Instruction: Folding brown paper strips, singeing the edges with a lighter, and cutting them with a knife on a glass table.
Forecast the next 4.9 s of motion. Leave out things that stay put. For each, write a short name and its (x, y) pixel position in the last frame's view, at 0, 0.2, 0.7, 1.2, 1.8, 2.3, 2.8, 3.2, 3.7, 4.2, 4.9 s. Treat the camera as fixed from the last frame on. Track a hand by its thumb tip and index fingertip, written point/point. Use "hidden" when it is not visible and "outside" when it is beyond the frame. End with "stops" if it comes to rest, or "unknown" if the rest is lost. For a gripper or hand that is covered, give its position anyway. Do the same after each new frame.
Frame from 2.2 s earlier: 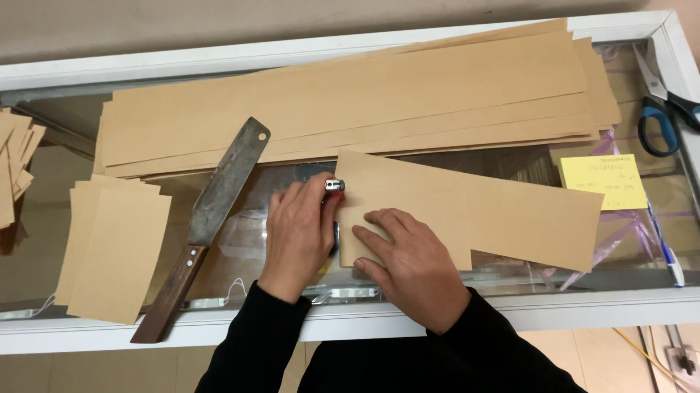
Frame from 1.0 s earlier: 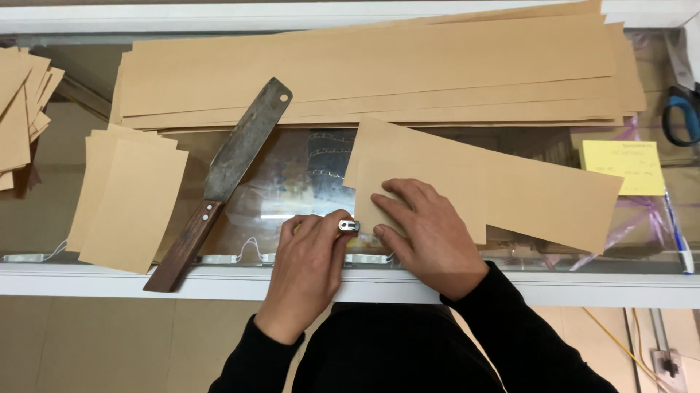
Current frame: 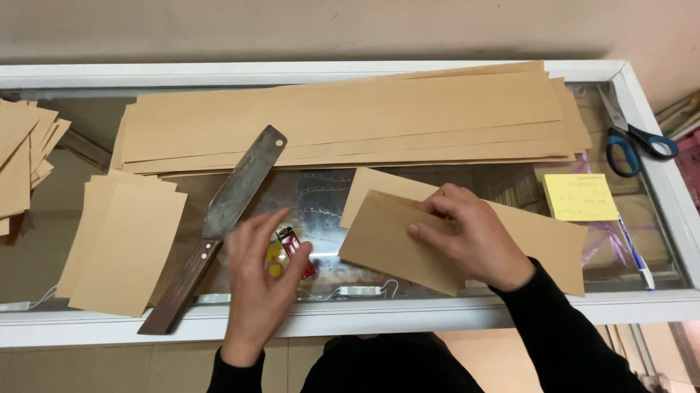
cleaver knife with wooden handle: (217, 227) (217, 227) (217, 227) (215, 227) (317, 240) (323, 238) (370, 225) (371, 228) (328, 243) (373, 235) (345, 244)
folded brown paper piece: (405, 242) (400, 242) (380, 260) (438, 224) (485, 227) (475, 230) (445, 243) (456, 249) (472, 257) (450, 255) (462, 256)
left hand: (308, 248)/(291, 211) (353, 248)/(353, 238) (331, 239)/(334, 250) (224, 250)/(193, 224) (311, 265)/(292, 233) (318, 261)/(301, 232) (365, 243)/(351, 214) (365, 248)/(352, 219) (323, 266)/(309, 233) (370, 256)/(356, 223) (346, 267)/(329, 233)
right hand: (413, 227)/(420, 223) (412, 236)/(417, 229) (397, 278)/(403, 285) (447, 239)/(435, 239) (495, 240)/(478, 242) (485, 244)/(469, 242) (453, 262)/(438, 255) (462, 267)/(450, 263) (481, 272)/(469, 270) (463, 271)/(447, 268) (474, 270)/(463, 270)

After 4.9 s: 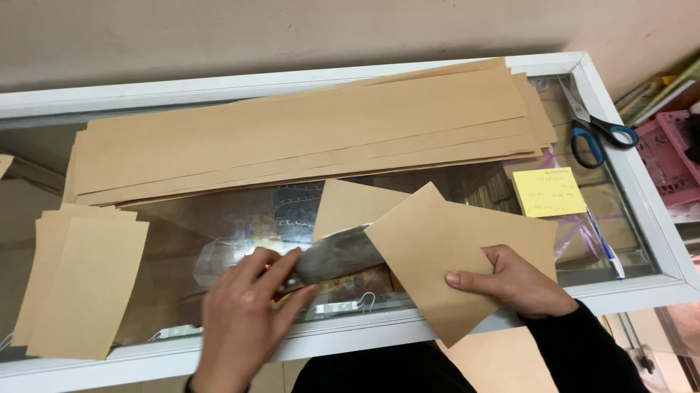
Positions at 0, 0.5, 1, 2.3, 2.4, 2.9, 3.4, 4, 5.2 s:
cleaver knife with wooden handle: (317, 262) (337, 255) (315, 261) (338, 254) (332, 256) (219, 245) (208, 251) stops
folded brown paper piece: (437, 263) (425, 268) (431, 269) (420, 292) (421, 293) (415, 276) (374, 254) (102, 282) (72, 284)
brown paper strip: (470, 226) (470, 226) (470, 226) (470, 226) (470, 226) (470, 226) (470, 226) (470, 226) (466, 260)
left hand: (318, 288)/(298, 254) (336, 275)/(319, 241) (314, 287)/(295, 251) (331, 275)/(317, 241) (328, 278)/(312, 243) (226, 264)/(198, 239) (244, 277)/(202, 243) (51, 341)/outside (301, 305)/(294, 282)
right hand: (449, 278)/(440, 276) (439, 283)/(426, 279) (443, 283)/(429, 280) (434, 305)/(426, 307) (437, 306)/(430, 309) (431, 298)/(418, 295) (383, 270)/(370, 270) (314, 274)/(293, 275) (426, 218)/(433, 210)

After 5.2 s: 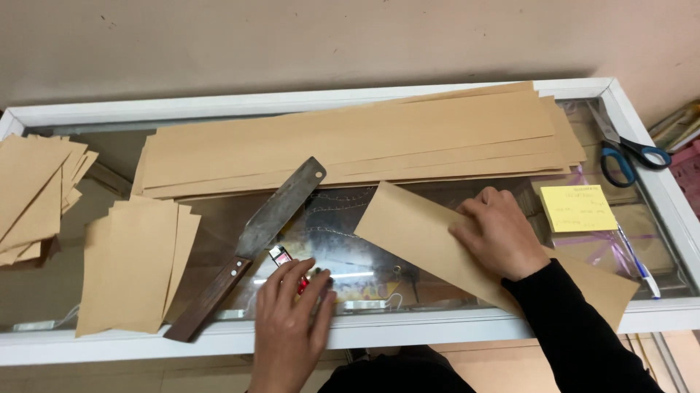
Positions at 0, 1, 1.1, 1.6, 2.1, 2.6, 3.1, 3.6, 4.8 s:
brown paper strip: (492, 258) (382, 231) (388, 236) (435, 244) stops
left hand: (333, 297)/(328, 275) (300, 237)/(306, 231) (307, 241)/(320, 258) (447, 278)/(456, 237) (478, 291)/(453, 242) (405, 262)/(397, 224) (406, 265)/(396, 229) stops
right hand: (453, 228)/(460, 222) (500, 255)/(495, 260) (491, 246)/(509, 265) (480, 242)/(466, 256) (476, 239)/(490, 257) (475, 243)/(492, 262) (476, 243)/(495, 262) stops

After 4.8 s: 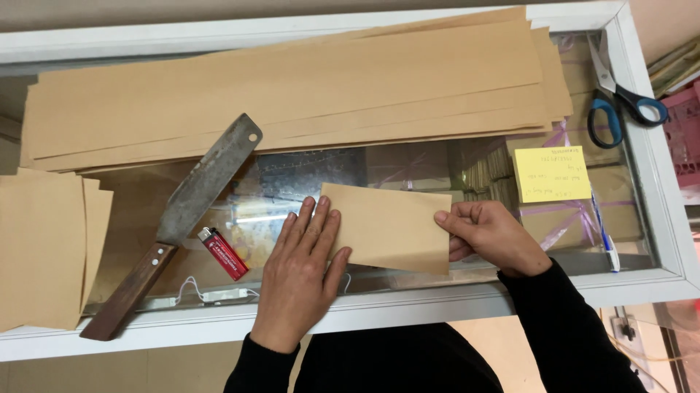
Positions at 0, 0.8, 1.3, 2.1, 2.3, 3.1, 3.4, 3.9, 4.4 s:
red lighter: (223, 253) (223, 253) (223, 253) (292, 218) (304, 218) (305, 194) (294, 251) (240, 285) (227, 305)
brown paper strip: (383, 227) (369, 232) (377, 233) (378, 231) (379, 230) (377, 230) (378, 230) (374, 230) (389, 235)
left hand: (349, 250)/(338, 210) (343, 263)/(331, 213) (243, 258)/(217, 240) (294, 229)/(291, 206) (309, 224)/(305, 220) (312, 197)/(304, 198) (306, 249)/(301, 246) (272, 273)/(255, 221) (263, 264)/(242, 216)
right hand: (435, 216)/(457, 238) (390, 222)/(390, 203) (330, 242)/(331, 211) (325, 255)/(327, 221) (325, 256)/(329, 221) (326, 254)/(328, 223) (326, 252)/(328, 221) (359, 238)/(364, 199) (411, 232)/(426, 220)

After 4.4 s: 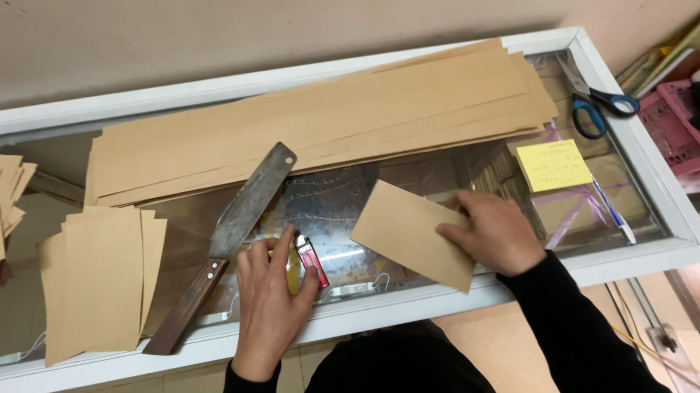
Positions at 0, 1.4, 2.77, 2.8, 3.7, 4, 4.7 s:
cleaver knife with wooden handle: (224, 246) (220, 247) (299, 258) (299, 258) (360, 243) (336, 250) (353, 249)
brown paper strip: (421, 235) (446, 216) (464, 227) (463, 227) (442, 251) (457, 248) (439, 258)
left hand: (312, 269)/(291, 227) (227, 274)/(196, 248) (295, 283)/(275, 257) (295, 283)/(275, 257) (351, 266)/(333, 241) (325, 275)/(307, 250) (346, 274)/(327, 245)
right hand: (441, 228)/(452, 217) (457, 223)/(444, 231) (476, 237)/(461, 239) (475, 238)/(461, 239) (451, 264)/(438, 264) (467, 261)/(457, 265) (451, 269)/(438, 266)

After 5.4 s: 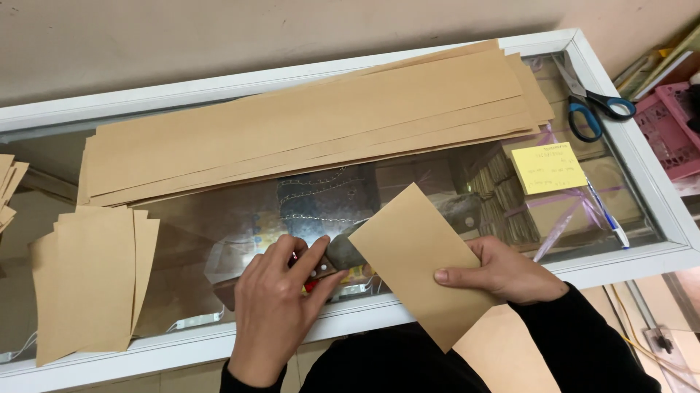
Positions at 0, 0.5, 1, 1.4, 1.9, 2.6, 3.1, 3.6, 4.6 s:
cleaver knife with wooden handle: (348, 250) (312, 255) (346, 241) (319, 245) (218, 239) (229, 262) (178, 271) stops
brown paper strip: (427, 266) (441, 266) (423, 271) (437, 273) (435, 259) (370, 217) (251, 231) (76, 281) (70, 275)
left hand: (342, 270)/(325, 243) (293, 281)/(280, 251) (341, 267)/(324, 238) (306, 273)/(289, 238) (227, 258)/(198, 240) (236, 286)/(212, 263) (212, 282)/(164, 245) (61, 317)/outside (234, 278)/(216, 250)
right hand: (438, 277)/(428, 276) (453, 276)/(444, 279) (435, 282)/(425, 281) (448, 283)/(436, 283) (449, 273)/(439, 279) (389, 226)/(372, 230) (304, 253)/(296, 260) (345, 199)/(330, 192) (370, 137)/(374, 120)

